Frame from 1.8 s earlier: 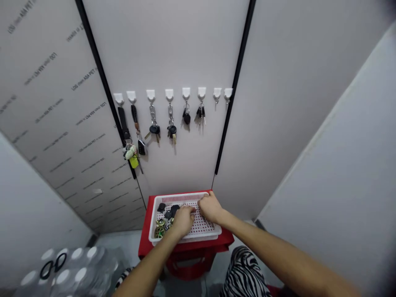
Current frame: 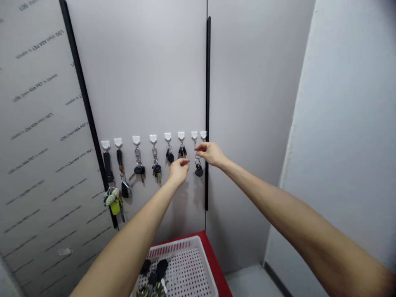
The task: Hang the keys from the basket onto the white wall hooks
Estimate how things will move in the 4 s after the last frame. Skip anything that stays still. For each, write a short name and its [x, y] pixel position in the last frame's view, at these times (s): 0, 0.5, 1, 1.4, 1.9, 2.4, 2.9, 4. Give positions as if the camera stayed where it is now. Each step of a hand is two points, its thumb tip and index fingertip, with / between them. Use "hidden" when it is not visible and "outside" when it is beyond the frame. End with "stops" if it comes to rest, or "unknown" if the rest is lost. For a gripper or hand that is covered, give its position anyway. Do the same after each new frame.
black keys on linked silver rings: [198, 167] [196, 151] [195, 155] stops
small bunch of large black keys: [161, 268] [161, 268] [161, 268] [157, 271] [159, 264] [199, 169] [206, 152] [203, 152]
left hand: [189, 166]/[190, 162] [194, 163]/[195, 157] [161, 227]/[165, 222] [147, 277]/[152, 274] [156, 258]/[159, 261] [195, 175]/[197, 166] [203, 161]/[204, 154] [147, 194]/[127, 166]
right hand: [197, 154]/[195, 151] [198, 140]/[195, 139] [180, 212]/[176, 212] [159, 275]/[156, 270] [161, 262]/[159, 264] [202, 161]/[200, 164] [207, 144]/[206, 147] [155, 190]/[169, 160]

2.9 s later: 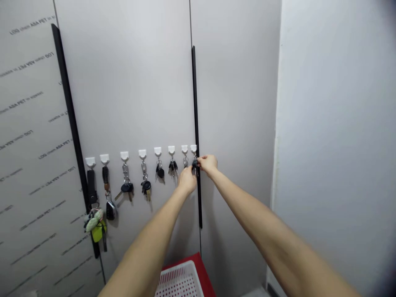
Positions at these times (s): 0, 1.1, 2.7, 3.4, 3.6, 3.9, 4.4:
keychain with neon green tag and black strap: [95, 219] [95, 219] [61, 209] [87, 186] [86, 182] [96, 256] outside
black car fob with leather strap: [109, 198] [109, 198] [79, 186] [83, 168] [64, 160] [105, 222] [151, 293]
key bunch on wide silver clasp: [127, 185] [127, 185] [115, 173] outside outside stops
key bunch on slim silver clip: [146, 184] [146, 184] [146, 184] [146, 184] [146, 184] [144, 180] [141, 156]
left hand: [193, 176]/[194, 168] [129, 219]/[108, 187] [84, 173]/[82, 174] [78, 151]/[84, 151] [53, 153]/[63, 151] [103, 189]/[115, 188] outside/[147, 276]
right hand: [197, 158]/[196, 160] [138, 213]/[154, 179] [114, 169]/[114, 172] outside [140, 263]/[140, 256] [138, 183]/[144, 180] [139, 144]/[136, 148]

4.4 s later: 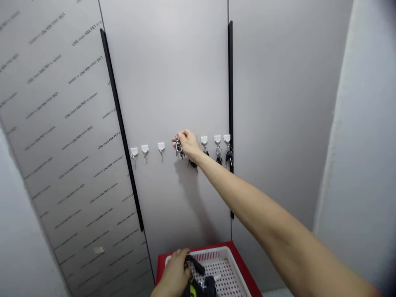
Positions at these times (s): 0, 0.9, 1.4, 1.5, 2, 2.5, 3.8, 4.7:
keychain with neon green tag and black strap: [194, 286] [181, 275] [181, 275] [181, 275] [181, 275] [181, 275] [181, 275] [185, 276]
black car fob with leather strap: [195, 266] [193, 283] stops
key bunch with black oval fob: [192, 163] [192, 150] [211, 229] [215, 255] hidden hidden hidden hidden
ring of black-headed keys: [206, 153] [207, 149] [213, 223] [217, 239] hidden hidden hidden hidden
black keys on linked silver rings: [219, 158] [219, 158] [219, 158] [219, 158] [225, 153] [215, 183] hidden hidden
small bunch of large black keys: [230, 156] [230, 156] [230, 156] [230, 156] [230, 151] [223, 183] hidden hidden
left hand: [185, 271]/[189, 251] [191, 152]/[194, 156] [209, 226]/[210, 233] [212, 242]/[211, 241] [224, 152]/[226, 156] [218, 175]/[219, 179] [190, 234]/[188, 251] [182, 254]/[183, 259]
right hand: [179, 134]/[177, 138] [214, 149]/[210, 151] [218, 222]/[215, 228] [221, 226]/[218, 229] [238, 149]/[234, 149] [228, 176]/[225, 178] [190, 227]/[196, 251] [200, 279]/[195, 260]

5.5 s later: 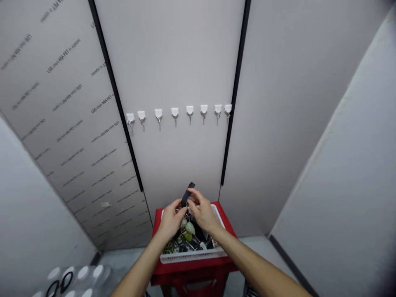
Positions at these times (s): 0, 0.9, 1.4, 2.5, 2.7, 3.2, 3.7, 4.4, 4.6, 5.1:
keychain with neon green tag and black strap: [188, 222] [138, 191] [134, 157] [139, 164] stops
black car fob with leather strap: [183, 227] [183, 227] [183, 227] [183, 227] [183, 227] [183, 227] [183, 228] [187, 194] [186, 188] [153, 169]
left hand: [187, 207]/[188, 201] [133, 156]/[134, 153] [121, 126]/[121, 125] [127, 126]/[129, 126] [126, 124]/[129, 123] [131, 125]/[133, 124] [180, 235]/[179, 232] [186, 192]/[182, 188] [185, 177]/[181, 175] [151, 142]/[150, 141]
right hand: [190, 201]/[187, 190] [141, 155]/[145, 148] [126, 117]/[127, 118] [182, 172]/[179, 171] [183, 176]/[180, 175] [184, 206]/[181, 205] [189, 229]/[185, 221] [188, 204]/[187, 198] [180, 187]/[180, 183] [150, 148]/[150, 150]

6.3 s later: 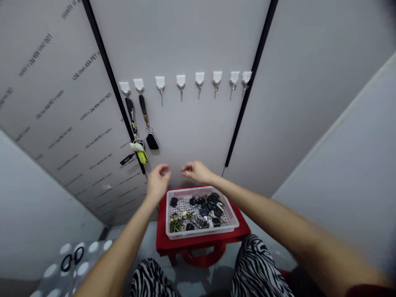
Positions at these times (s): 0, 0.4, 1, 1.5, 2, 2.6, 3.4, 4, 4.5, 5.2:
key bunch on wide silver clasp: hidden [192, 214] [195, 204] [185, 172] [162, 109] [163, 119] stops
left hand: [169, 172]/[170, 166] [188, 208]/[190, 206] [191, 196]/[195, 195] [183, 163]/[180, 158] [161, 115]/[160, 105] [178, 182]/[179, 174] [193, 211]/[194, 199] [189, 195]/[190, 196] [190, 204]/[193, 199] [202, 210]/[203, 202]
right hand: [184, 172]/[181, 172] [205, 204]/[202, 201] [197, 203]/[193, 204] [186, 160]/[184, 166] [160, 96]/[159, 102] [188, 171]/[184, 170] [198, 202]/[194, 201] [198, 194]/[194, 194] [214, 219]/[208, 214] [206, 191]/[206, 194]

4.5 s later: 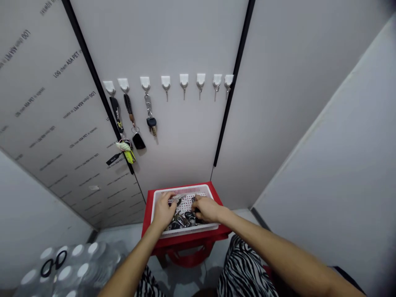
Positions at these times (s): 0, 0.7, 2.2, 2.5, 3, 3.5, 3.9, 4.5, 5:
key bunch on slim silver clip: [184, 220] [184, 220] [182, 194] [179, 188] [168, 119] stops
ring of black-headed keys: hidden hidden hidden hidden hidden hidden hidden [181, 204] [178, 196]
left hand: [175, 203]/[178, 198] [187, 208]/[189, 201] [176, 191]/[173, 186] [179, 175]/[178, 171] [167, 125]/[168, 116] [166, 136]/[166, 128] [176, 204]/[178, 199] [175, 199]/[176, 201] [177, 188]/[178, 189]
right hand: [198, 217]/[193, 213] [191, 189]/[191, 192] [190, 189]/[191, 190] [180, 182]/[177, 182] [166, 102]/[164, 105] unknown

